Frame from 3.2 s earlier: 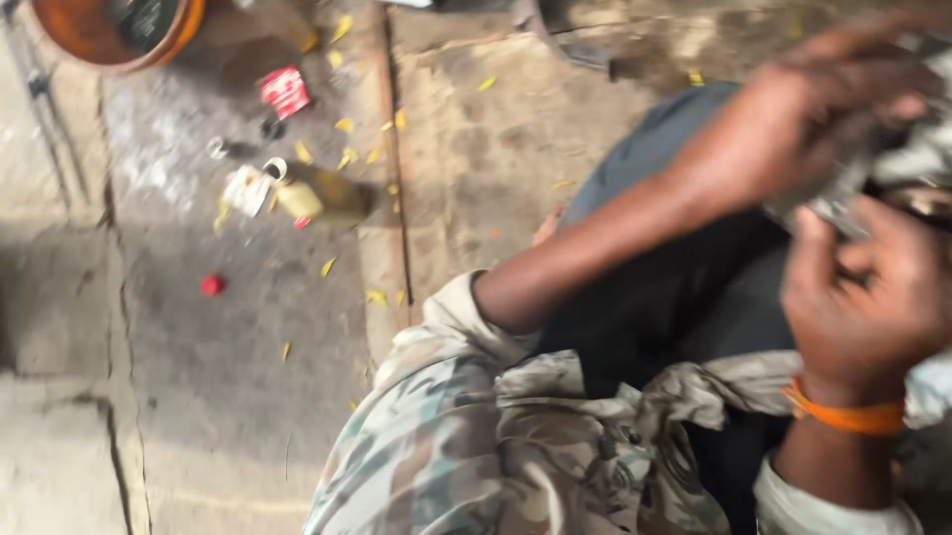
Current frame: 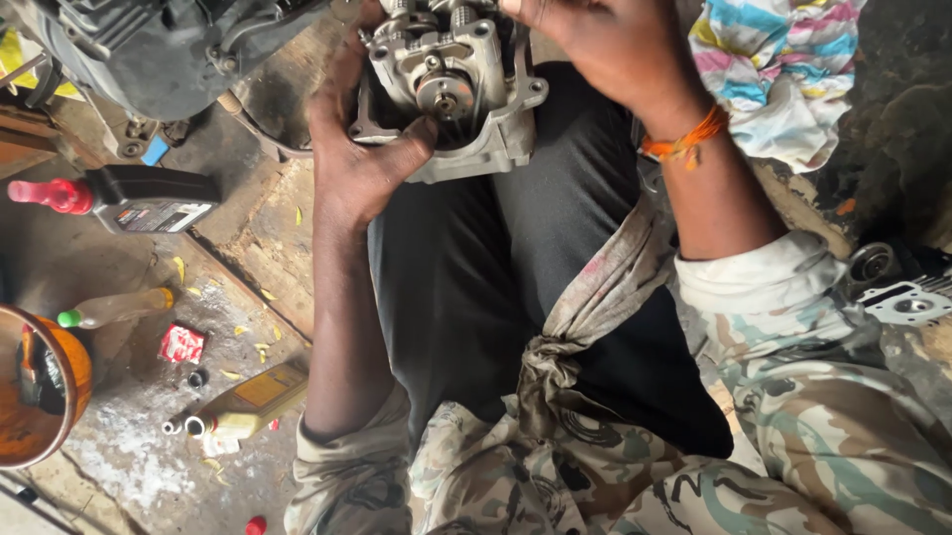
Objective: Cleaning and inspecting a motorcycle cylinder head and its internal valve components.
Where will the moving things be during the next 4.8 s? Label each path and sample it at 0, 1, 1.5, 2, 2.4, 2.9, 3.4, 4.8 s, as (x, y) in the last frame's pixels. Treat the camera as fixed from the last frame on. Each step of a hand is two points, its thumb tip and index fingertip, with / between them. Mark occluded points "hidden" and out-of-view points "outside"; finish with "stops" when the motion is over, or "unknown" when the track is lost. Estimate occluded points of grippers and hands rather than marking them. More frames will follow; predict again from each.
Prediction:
silver motorcycle cylinder head: (451, 92) (457, 92) (468, 98) (473, 109) (475, 107) (475, 104) (477, 104) (464, 80)
left hand: (430, 128)/(369, 32) (452, 123)/(384, 21) (451, 118)/(409, 31) (460, 116)/(424, 44) (458, 114)/(422, 44) (447, 109)/(423, 44) (446, 100)/(416, 48) (425, 107)/(383, 16)
right hand: (527, 6)/(526, 11) (506, 93)/(500, 25) (499, 91)/(468, 23) (491, 100)/(485, 37) (500, 92)/(498, 43) (490, 83)/(536, 41) (514, 91)/(578, 48) (513, 2)/outside

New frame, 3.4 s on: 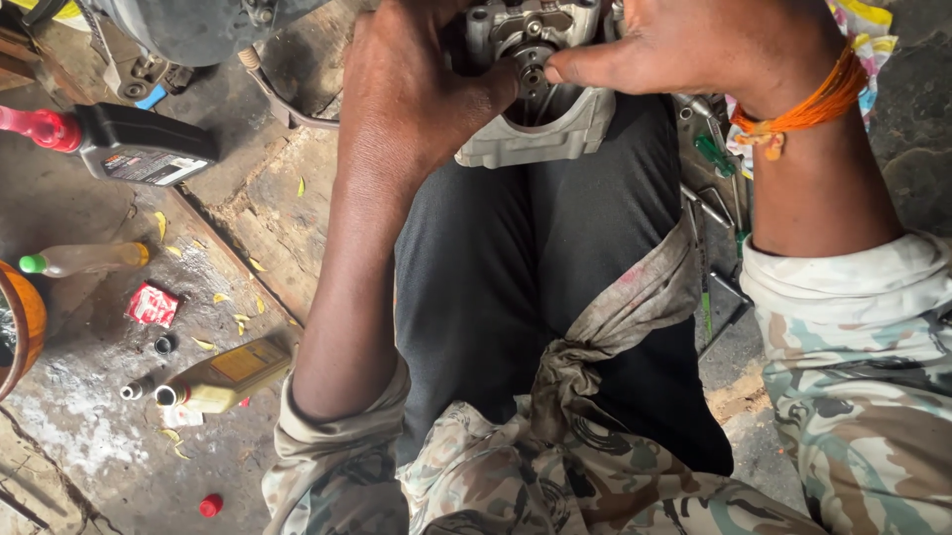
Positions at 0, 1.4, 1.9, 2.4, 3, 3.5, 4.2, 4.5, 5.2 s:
silver motorcycle cylinder head: (535, 83) (530, 56) (533, 56) (543, 126) (532, 137) (534, 142) (532, 136) (528, 141) (520, 137)
left hand: (507, 75)/(485, 14) (488, 78)/outside (492, 89)/outside (514, 195)/(476, 110) (450, 177)/(432, 123) (466, 148)/(453, 116) (457, 151)/(453, 130) (455, 155)/(448, 131) (450, 154)/(441, 123)
right hand: (573, 76)/(646, 40) outside outside (613, 100)/(612, 77) (606, 111)/(612, 75) (594, 111)/(600, 70) (591, 102)/(597, 69) (590, 104)/(601, 72) (584, 99)/(589, 73)

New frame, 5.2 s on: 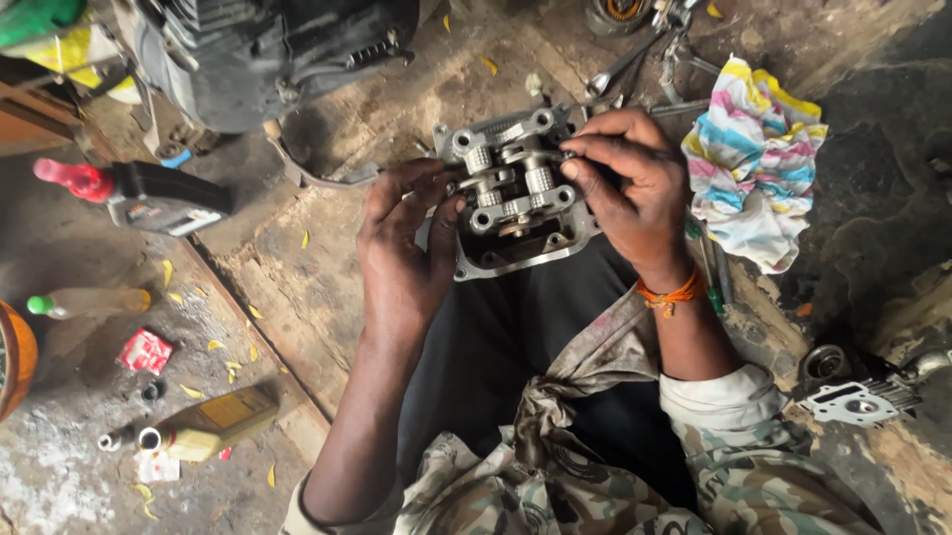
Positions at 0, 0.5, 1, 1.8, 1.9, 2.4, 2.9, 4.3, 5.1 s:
silver motorcycle cylinder head: (513, 193) (514, 192) (497, 182) (504, 178) (500, 178) (473, 176) (527, 162) hidden (509, 182)
left hand: (455, 205)/(449, 180) (453, 198)/(448, 177) (431, 194)/(431, 180) (440, 191)/(438, 188) (439, 181)/(433, 177) (373, 186)/(370, 174) (459, 178)/(463, 175) (505, 169)/(495, 152) (455, 219)/(463, 188)
right hand: (565, 165)/(568, 146) (562, 161)/(565, 141) (554, 154)/(554, 132) (563, 147)/(562, 129) (564, 147)/(563, 129) (576, 144)/(578, 131) (576, 140)/(580, 120) unknown

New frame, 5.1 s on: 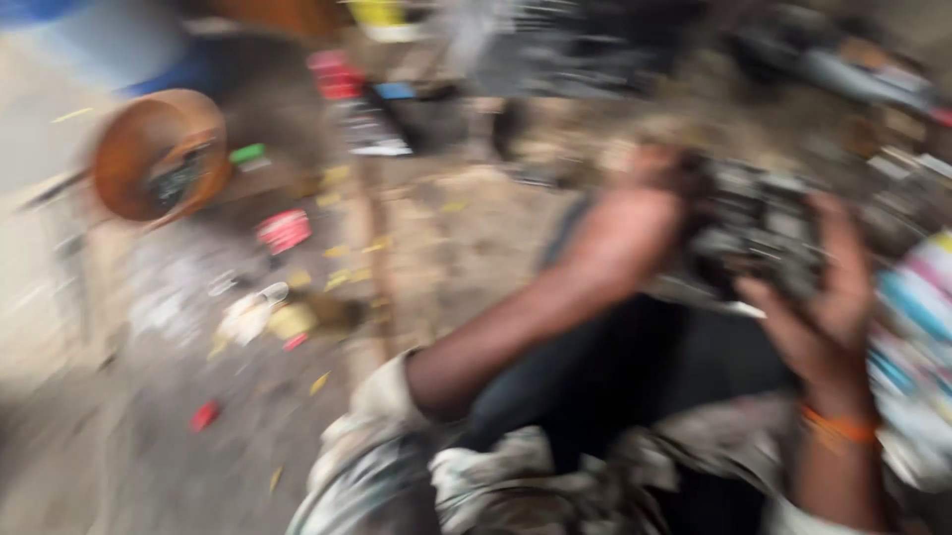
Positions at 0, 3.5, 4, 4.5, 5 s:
silver motorcycle cylinder head: (756, 230) hidden hidden (798, 258) (787, 267)
left hand: (682, 233)/(709, 213) (735, 265)/(714, 201) (737, 272)/(719, 197) (771, 297)/(742, 184) (752, 291)/(754, 185)

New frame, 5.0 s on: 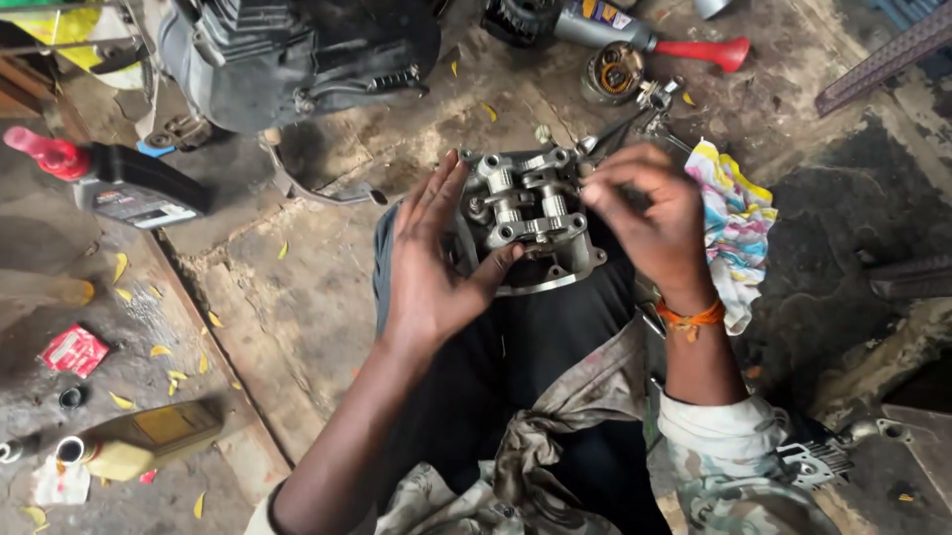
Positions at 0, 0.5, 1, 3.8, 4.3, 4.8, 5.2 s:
silver motorcycle cylinder head: (528, 218) (522, 215) (507, 202) (772, 517) (769, 492) (798, 513) (798, 513)
dirty grey-beige rag: (583, 394) (583, 394) (583, 394) (583, 394) (583, 394) (583, 394) (621, 387)
left hand: (512, 255)/(460, 162) (518, 268)/(449, 168) (506, 284)/(413, 163) unknown
right hand: (586, 192)/(590, 187) (544, 299)/(560, 156) (538, 278)/(563, 131) (792, 531)/(783, 524) (795, 507)/(778, 506) (806, 514)/(791, 522) (709, 345)/(736, 313)

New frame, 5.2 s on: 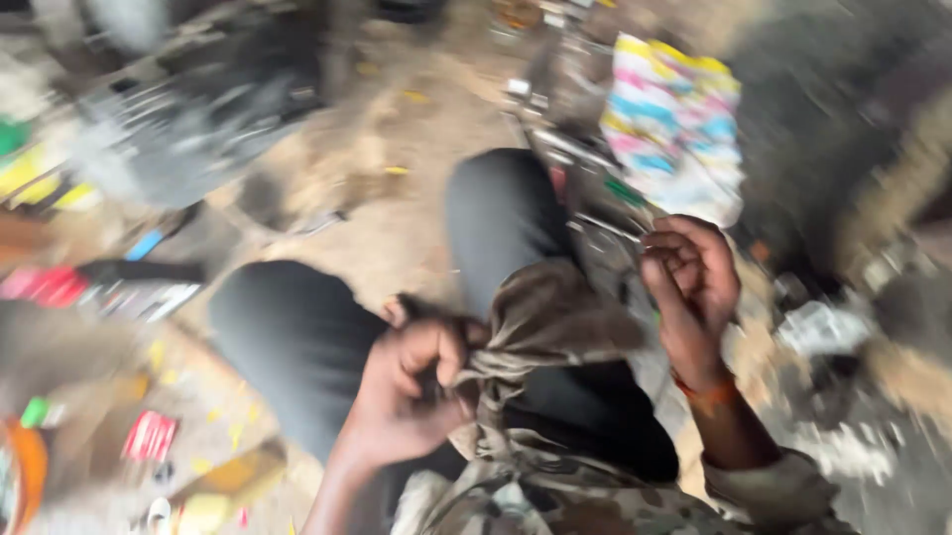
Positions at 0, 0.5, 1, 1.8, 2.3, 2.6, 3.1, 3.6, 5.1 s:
dirty grey-beige rag: (543, 327) (320, 411) (475, 266) hidden hidden hidden (377, 104) (397, 162) (403, 164)
dark metal timing chain: hidden hidden hidden (193, 248) (193, 248) (193, 248) (193, 248) (181, 234) (124, 281)
left hand: (467, 400)/(444, 379) outside outside/(101, 297) (242, 374)/(220, 301) (282, 295)/(270, 276) (112, 419)/(121, 352) outside (167, 262)/(158, 253) (29, 336)/(24, 339)
right hand: (651, 263)/(671, 224) (497, 397)/(475, 362) (461, 330)/(410, 255) unknown

